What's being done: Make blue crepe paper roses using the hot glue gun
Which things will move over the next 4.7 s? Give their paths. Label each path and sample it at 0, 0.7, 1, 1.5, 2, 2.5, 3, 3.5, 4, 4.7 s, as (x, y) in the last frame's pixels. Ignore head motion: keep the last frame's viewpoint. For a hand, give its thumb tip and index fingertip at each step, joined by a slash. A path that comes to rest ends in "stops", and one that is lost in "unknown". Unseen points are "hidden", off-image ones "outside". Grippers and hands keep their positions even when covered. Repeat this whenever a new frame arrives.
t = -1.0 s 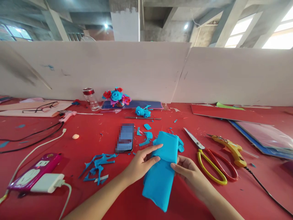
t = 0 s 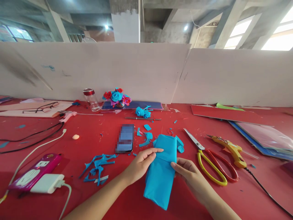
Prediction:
folded blue crepe paper sheet: (162, 172) (161, 171) (162, 171) (164, 169) (165, 169) (165, 169) (166, 169) (166, 169) (166, 169) (163, 163)
left hand: (157, 153)/(164, 150) (155, 159)/(162, 151) (160, 160)/(163, 152) (119, 132)/(126, 128) (117, 135)/(125, 131) (117, 135)/(125, 131) (118, 134)/(125, 129) (121, 135)/(125, 130) (121, 135)/(126, 131) (163, 156)/(150, 131)

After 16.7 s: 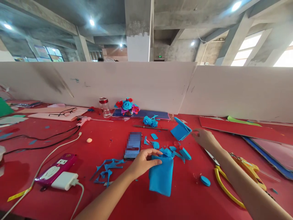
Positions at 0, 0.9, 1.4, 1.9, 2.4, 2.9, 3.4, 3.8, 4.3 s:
folded blue crepe paper sheet: (162, 175) (157, 159) (157, 162) (159, 162) (165, 157) (166, 169) (165, 169) (164, 178) (170, 163)
left hand: (163, 162)/(162, 155) (152, 147)/(152, 147) (153, 149)/(153, 149) (155, 151)/(155, 152) (158, 152)/(155, 145) (158, 150)/(160, 150) (158, 150)/(159, 154) (161, 156)/(159, 161) (162, 170)/(165, 163)
right hand: (190, 131)/(191, 135) (174, 174)/(170, 168) unknown

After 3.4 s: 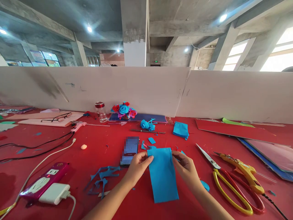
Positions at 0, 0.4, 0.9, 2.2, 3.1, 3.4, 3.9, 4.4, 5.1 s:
folded blue crepe paper sheet: (163, 175) (163, 185) (168, 169) (157, 198) (153, 194) (156, 193) (157, 194) (155, 196) (153, 190)
left hand: (155, 155)/(157, 159) (159, 161)/(157, 167) (160, 177)/(164, 168) (117, 209)/(123, 204) (122, 191)/(125, 182) outside/(169, 203) outside/(166, 201) (132, 216)/(137, 194) (132, 178)/(142, 172)
right hand: (171, 156)/(169, 157) (172, 165)/(163, 162) (182, 151)/(178, 147) outside/(197, 209) (192, 193)/(199, 199) (191, 193)/(197, 198) outside/(171, 203) outside/(197, 196) (161, 191)/(162, 200)

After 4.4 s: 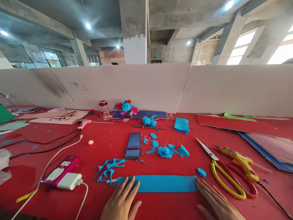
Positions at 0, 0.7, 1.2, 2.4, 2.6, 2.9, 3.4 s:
folded blue crepe paper sheet: (157, 184) (154, 178) (168, 154) (167, 161) (167, 159) (169, 159) (163, 151)
left hand: (137, 201)/(140, 182) (135, 168)/(144, 163) (153, 144)/(153, 141) (170, 150)/(175, 153) (171, 152)/(175, 156) (176, 158)/(177, 160) (186, 160)/(188, 155)
right hand: (202, 209)/(195, 184) (161, 180)/(163, 187) (177, 154)/(177, 158) (172, 142)/(171, 145) (172, 143)/(173, 145) (173, 144)/(181, 145) (172, 165)/(163, 157)

